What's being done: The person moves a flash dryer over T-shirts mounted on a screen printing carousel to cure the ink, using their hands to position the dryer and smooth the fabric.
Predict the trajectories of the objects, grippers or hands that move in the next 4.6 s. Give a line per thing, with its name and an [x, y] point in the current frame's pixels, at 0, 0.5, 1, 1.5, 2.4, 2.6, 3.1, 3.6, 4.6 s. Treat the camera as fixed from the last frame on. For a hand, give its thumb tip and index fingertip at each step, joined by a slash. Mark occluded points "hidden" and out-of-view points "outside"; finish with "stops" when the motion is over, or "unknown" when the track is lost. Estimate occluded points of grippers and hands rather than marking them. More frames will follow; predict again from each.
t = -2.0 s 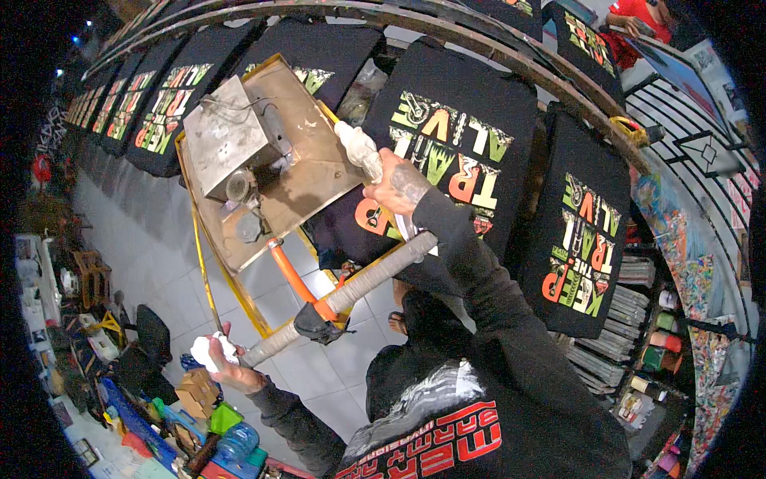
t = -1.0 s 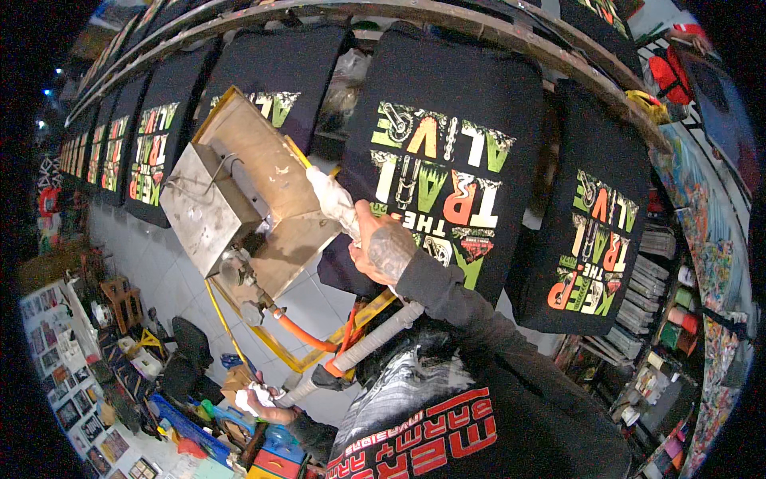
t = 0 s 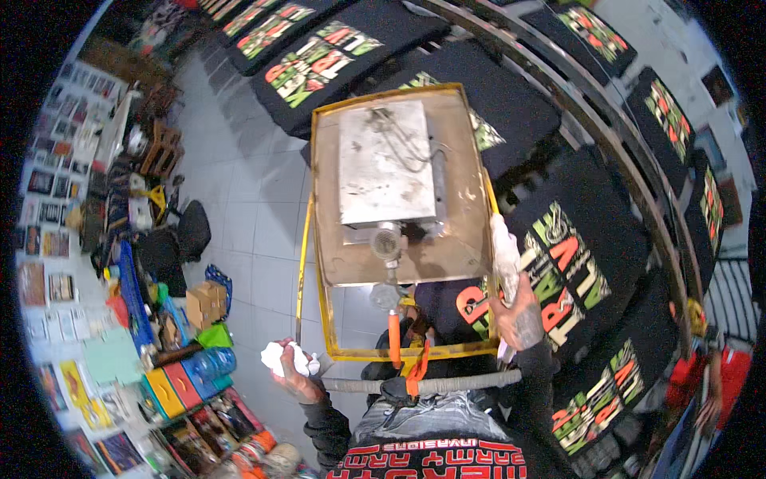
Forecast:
yellow-framed metal flash dryer: [395, 216] [393, 217] [396, 216] [395, 217] [396, 216] [395, 217] [395, 216] [394, 213] [355, 187]
left hand: [286, 349]/[286, 344] [289, 349]/[289, 344] [289, 349]/[288, 344] [288, 349]/[288, 344] [289, 351]/[288, 345] [288, 351]/[287, 346] [288, 355]/[288, 350] [278, 353]/[278, 347] [226, 271]/[225, 270]
right hand: [494, 296]/[514, 278] [498, 298]/[514, 279] [495, 296]/[513, 277] [495, 295]/[515, 279] [495, 296]/[516, 279] [497, 299]/[516, 280] [498, 299]/[518, 280] [497, 301]/[514, 283] [430, 308]/[470, 292]

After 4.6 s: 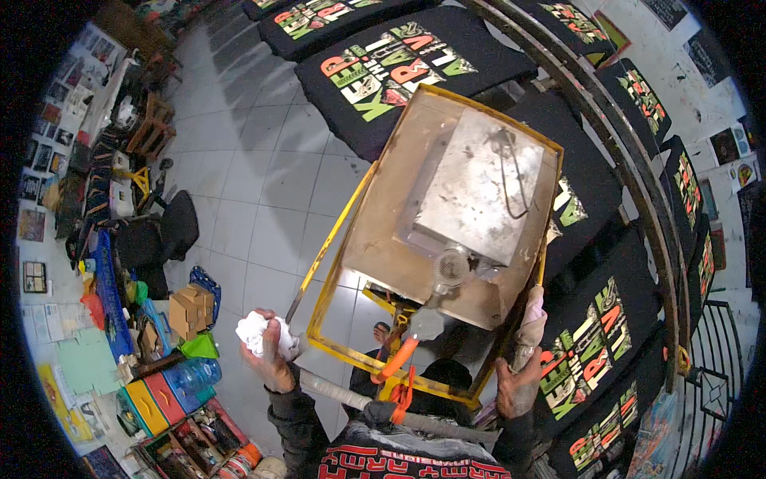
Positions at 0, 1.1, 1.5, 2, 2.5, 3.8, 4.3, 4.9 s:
yellow-framed metal flash dryer: [449, 237] [382, 140] [385, 114] [376, 110] [359, 115] [356, 113] [363, 114] [368, 93]
left hand: [272, 321]/[265, 316] [250, 216]/[243, 213] [257, 173]/[251, 171] [216, 178]/[219, 170] [202, 178]/[205, 175] [197, 185]/[202, 176] [212, 179]/[213, 177] [238, 176]/[237, 177]
right hand: [500, 361]/[533, 345] [487, 216]/[508, 193] [489, 178]/[502, 159] [438, 166]/[461, 168] [490, 305]/[520, 282] [479, 318]/[491, 284] [475, 285]/[493, 253] [452, 184]/[482, 156]

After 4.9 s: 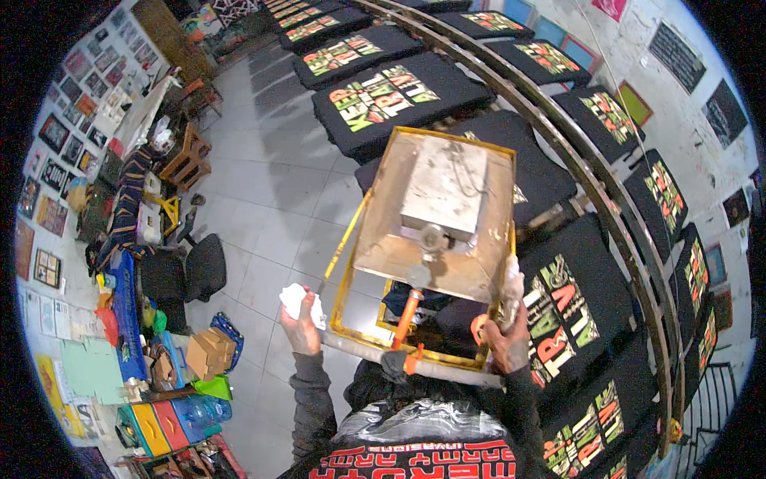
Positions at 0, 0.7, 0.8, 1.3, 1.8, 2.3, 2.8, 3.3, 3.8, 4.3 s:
yellow-framed metal flash dryer: [434, 236] [431, 229] [431, 229] [433, 231] [433, 229] [433, 232] [429, 237] [439, 251] [423, 224] [390, 183]
left hand: [309, 294]/[306, 291] [314, 304]/[311, 301] [312, 304]/[309, 301] [307, 302]/[304, 300] [307, 301]/[304, 300] [312, 295]/[308, 291] [311, 299]/[305, 292] [310, 332]/[302, 321] [285, 307]/[280, 296] [252, 247]/[248, 238]
right hand: [493, 320]/[520, 296] [503, 319]/[514, 318] [502, 315]/[510, 317] [503, 321]/[507, 322] [503, 321]/[507, 321] [502, 309]/[511, 295] [499, 303]/[504, 292] [503, 330]/[513, 316] [490, 311]/[499, 290] [450, 261]/[465, 242]

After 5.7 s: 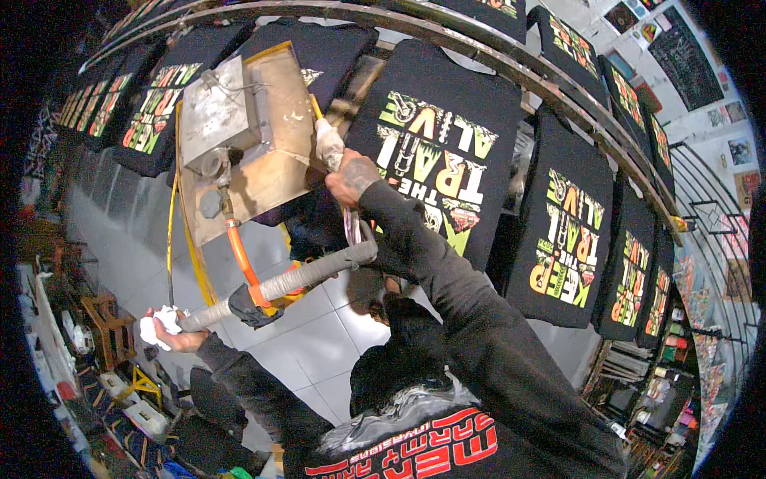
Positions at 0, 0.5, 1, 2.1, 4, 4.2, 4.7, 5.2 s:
yellow-framed metal flash dryer: [249, 162] [258, 154] [243, 177] [235, 181] [239, 166] [235, 166] [241, 166] [247, 174]
left hand: [155, 323]/[146, 312] [159, 327]/[151, 318] [154, 339]/[150, 330] [152, 339]/[150, 330] [190, 336]/[184, 328] [190, 334]/[185, 325] [189, 337]/[185, 326] [175, 340]/[171, 328]
right hand: [331, 177]/[341, 169] [330, 186]/[339, 179] [441, 262]/[458, 225] [462, 262]/[462, 227] [362, 194]/[368, 194] [359, 193]/[364, 192] [367, 199]/[370, 188] [364, 224]/[367, 212]

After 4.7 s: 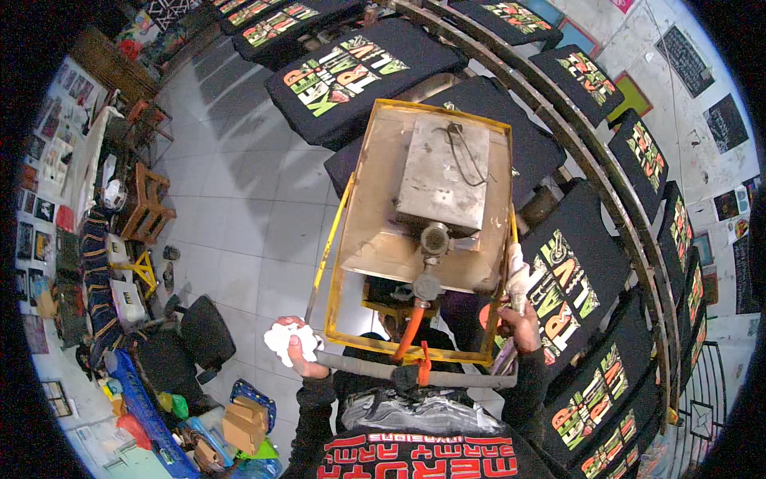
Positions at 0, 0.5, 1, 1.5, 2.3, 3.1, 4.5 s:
yellow-framed metal flash dryer: [429, 223] [437, 241] [438, 244] [436, 253] [435, 237] [400, 250] [316, 118]
left hand: [291, 337]/[286, 321] [275, 334]/[272, 316] [269, 336]/[266, 319] [261, 336]/[259, 318] [270, 327]/[269, 309] [304, 349]/[305, 342] [224, 198]/[230, 192]
right hand: [501, 310]/[506, 301] [493, 332]/[498, 322] [488, 330]/[490, 319] [489, 334]/[490, 319] [490, 322]/[491, 308] [499, 321]/[519, 299] [415, 149]/[429, 137]

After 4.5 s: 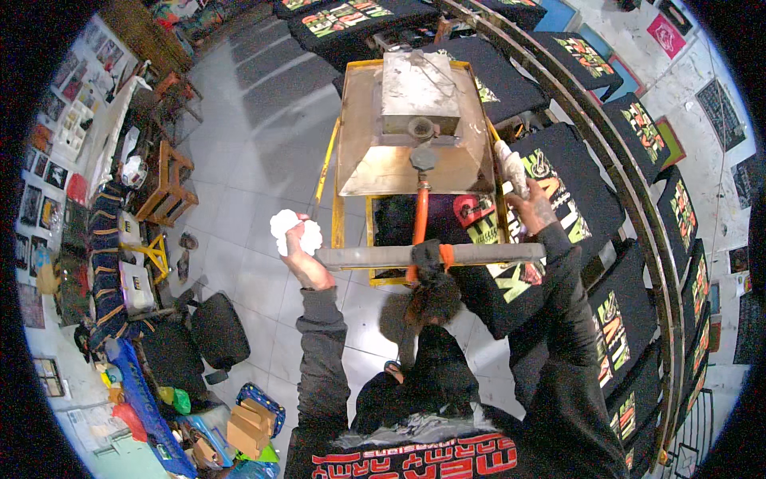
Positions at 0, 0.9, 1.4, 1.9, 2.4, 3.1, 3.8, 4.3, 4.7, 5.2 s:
yellow-framed metal flash dryer: [416, 146] [391, 137] [392, 137] [393, 137] [391, 135] [392, 136] [403, 139] [426, 126] [428, 124] [409, 114]
left hand: [293, 227]/[300, 218] [252, 214]/[261, 208] [250, 211]/[259, 204] [254, 209]/[259, 204] [254, 212]/[261, 205] [249, 209]/[256, 206] [265, 213]/[269, 208] [305, 228]/[305, 220] [309, 241]/[304, 234] [258, 188]/[257, 185]
right hand: [509, 199]/[520, 186] [537, 292]/[553, 271] unknown

